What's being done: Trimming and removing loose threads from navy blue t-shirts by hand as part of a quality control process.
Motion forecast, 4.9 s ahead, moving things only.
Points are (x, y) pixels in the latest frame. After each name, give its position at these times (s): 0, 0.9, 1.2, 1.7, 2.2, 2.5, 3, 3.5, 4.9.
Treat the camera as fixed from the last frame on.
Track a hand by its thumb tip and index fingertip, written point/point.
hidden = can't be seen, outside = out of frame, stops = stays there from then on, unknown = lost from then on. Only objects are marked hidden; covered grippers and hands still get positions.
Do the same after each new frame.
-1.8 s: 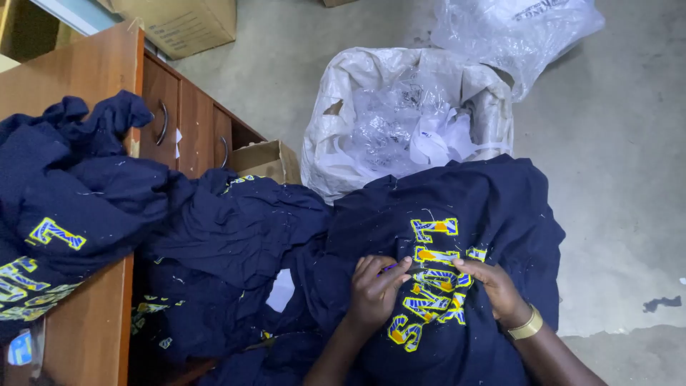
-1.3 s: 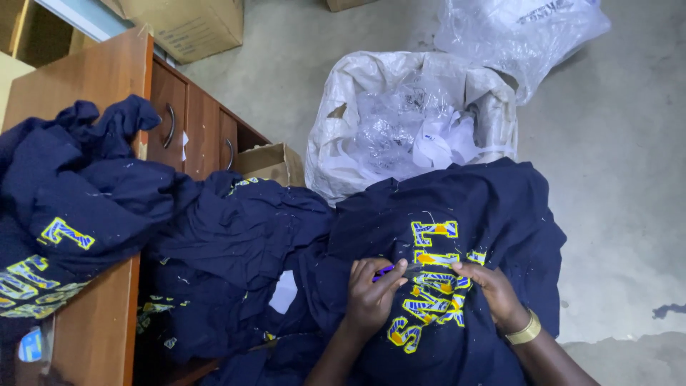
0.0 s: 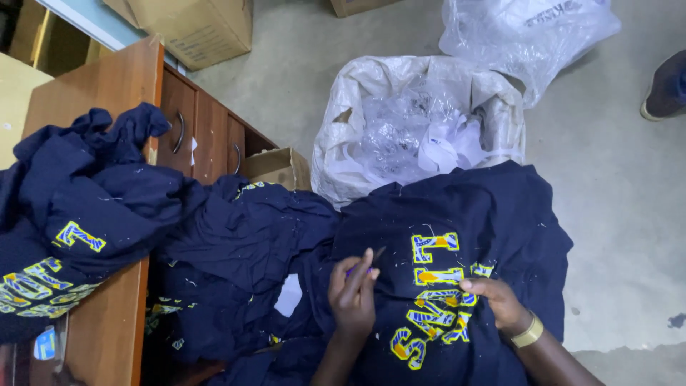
purple thread snips: (366, 265) (402, 300) (403, 300) (404, 300) (406, 297) (408, 295) (404, 300) (409, 285) (408, 280)
left hand: (371, 271)/(368, 254) (410, 307)/(394, 293) (411, 306)/(396, 293) (406, 305)/(397, 293) (412, 299)/(397, 287) (414, 297)/(398, 286) (407, 304)/(396, 289) (407, 290)/(410, 276) (408, 284)/(414, 273)
right hand: (464, 284)/(448, 280) (458, 296)/(428, 285) (458, 296)/(426, 287) (458, 296)/(427, 281) (461, 291)/(428, 280) (462, 289)/(427, 279) (460, 300)/(456, 284) (457, 301)/(449, 283) (452, 297)/(447, 277)

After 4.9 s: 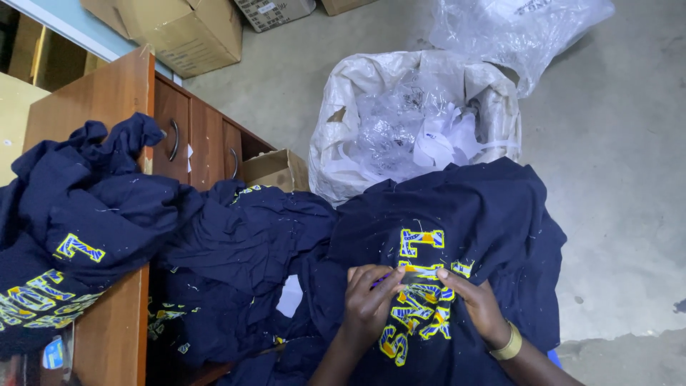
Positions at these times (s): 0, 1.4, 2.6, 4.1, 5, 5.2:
purple thread snips: (397, 278) (404, 281) (403, 279) (403, 271) (388, 268) (380, 280)
left hand: (398, 281)/(402, 270) (408, 284)/(415, 274) (403, 283)/(415, 275) (405, 275)/(415, 265) (397, 277)/(397, 262) (392, 285)/(392, 271)
right hand: (445, 292)/(440, 272) (450, 292)/(444, 271) (444, 286)/(441, 265) (449, 291)/(443, 271) (457, 290)/(444, 291) (459, 293)/(430, 284)

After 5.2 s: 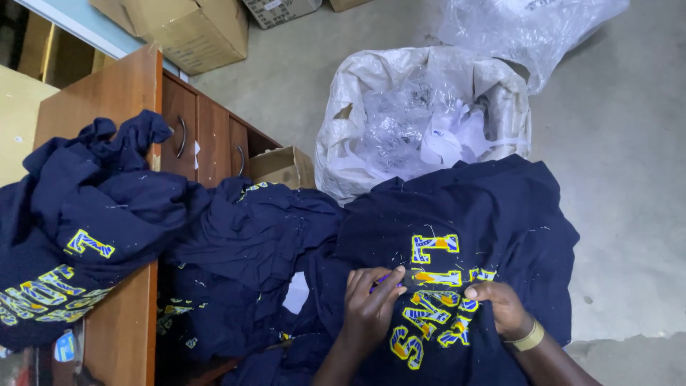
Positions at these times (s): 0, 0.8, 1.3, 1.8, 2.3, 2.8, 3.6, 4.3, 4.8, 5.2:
navy ISK LIONS t-shirt: (447, 283) (449, 283) (445, 252) (434, 247) (472, 271) (464, 261) stops
purple thread snips: (389, 279) (390, 275) (402, 288) (425, 351) (528, 367) (410, 280) (437, 273) (438, 272) (437, 274) (444, 282)
left hand: (401, 284)/(401, 270) (398, 273)/(403, 267) (403, 290)/(398, 273) (447, 375)/(433, 333) outside/(541, 371) (409, 277)/(409, 252) (446, 283)/(448, 262) (441, 276)/(451, 263) (444, 281)/(447, 263) (451, 291)/(455, 272)
right hand: (468, 292)/(438, 283) (471, 291)/(444, 286) (477, 233)/(461, 224) (462, 274)/(449, 257) (484, 293)/(465, 275) (491, 272)/(473, 260) (493, 263)/(471, 256) (489, 268)/(466, 260) (493, 279)/(475, 267) (492, 284)/(478, 268)

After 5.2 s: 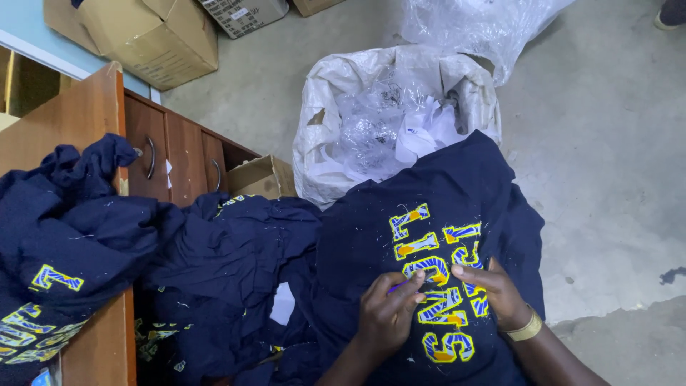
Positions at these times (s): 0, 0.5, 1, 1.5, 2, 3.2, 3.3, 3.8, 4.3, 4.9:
purple thread snips: (412, 284) (410, 284) (411, 283) (410, 275) (417, 283) (434, 299) (434, 298) (438, 296) (429, 295) (420, 287)
left hand: (420, 292)/(421, 273) (420, 292)/(421, 274) (418, 289)/(420, 273) (417, 284)/(419, 265) (425, 291)/(430, 274) (431, 302)/(432, 281) (433, 300)/(432, 279) (440, 300)/(439, 278) (430, 300)/(426, 280) (421, 285)/(421, 266)
right hand: (463, 280)/(450, 265) (464, 260)/(444, 254) (468, 262)/(449, 256) (463, 272)/(447, 262) (461, 274)/(442, 248) (466, 262)/(445, 249) (463, 263)/(444, 253) (465, 262)/(445, 249) (469, 264)/(448, 259) (460, 317)/(440, 272)

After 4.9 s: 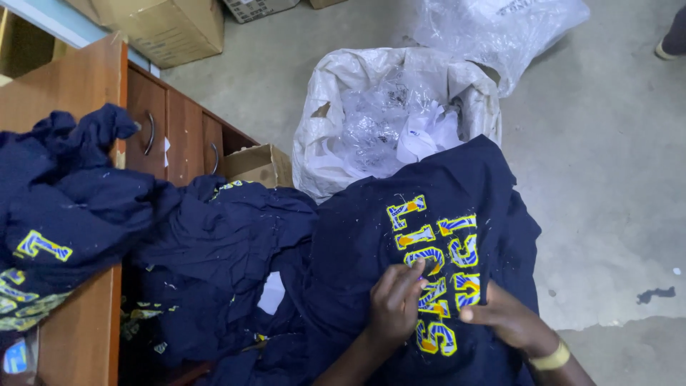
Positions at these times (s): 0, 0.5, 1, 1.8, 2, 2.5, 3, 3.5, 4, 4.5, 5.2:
navy ISK LIONS t-shirt: (434, 254) (434, 258) (436, 253) (437, 256) (438, 257) (441, 258) (441, 258) (439, 259) (435, 259) (438, 263) (438, 270)
purple thread snips: (418, 281) (434, 319) (382, 289) (386, 290) (388, 293) (390, 290) (388, 289) (387, 283) (392, 286) (399, 291) (374, 289)
left hand: (420, 279)/(422, 260) (438, 331)/(445, 313) (387, 291)/(384, 276) (390, 296)/(389, 282) (392, 297)/(390, 282) (398, 295)/(396, 281) (394, 297)/(391, 284) (392, 291)/(392, 279) (396, 298)/(398, 282) (404, 300)/(406, 287) (379, 295)/(376, 275)
right hand: (457, 312)/(438, 268) (473, 279)/(446, 270) (467, 274)/(445, 266) (471, 277)/(453, 269) (472, 277)/(455, 269) (474, 279)/(459, 270) (473, 281)/(459, 273) (474, 281)/(453, 270) (469, 318)/(466, 297) (473, 292)/(455, 271) (471, 310)/(442, 272)

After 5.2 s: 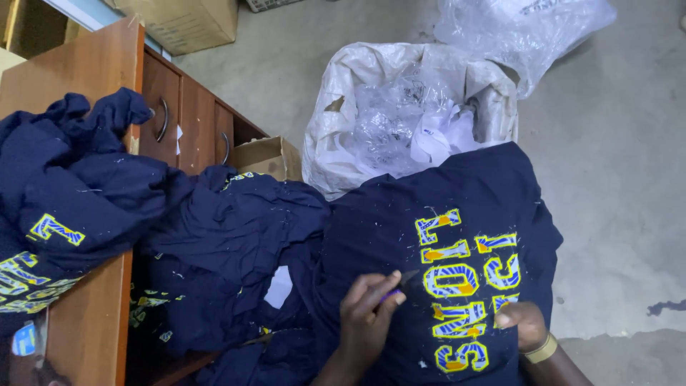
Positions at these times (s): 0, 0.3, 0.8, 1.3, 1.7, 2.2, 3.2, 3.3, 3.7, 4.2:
navy ISK LIONS t-shirt: (461, 272) (455, 278) (459, 279) (460, 282) (459, 281) (457, 286) (459, 285) (458, 286) (450, 262) (451, 261)
purple thread snips: (394, 288) (402, 315) (407, 314) (411, 313) (410, 314) (415, 313) (410, 311) (411, 310) (429, 348) (430, 314)
left hand: (400, 295)/(398, 274) (416, 313)/(404, 296) (419, 313)/(410, 300) (422, 313)/(413, 300) (419, 314)/(409, 300) (427, 312)/(414, 296) (416, 307)/(404, 291) (415, 304)/(406, 292) (439, 353)/(436, 332) (430, 322)/(424, 299)
right hand: (496, 316)/(465, 275) (491, 324)/(463, 280) (489, 324)/(470, 289) (484, 329)/(466, 286) (480, 334)/(463, 294) (477, 338)/(457, 289) (484, 336)/(460, 288) (480, 337)/(458, 288) (472, 306)/(455, 282) (468, 291)/(455, 268)

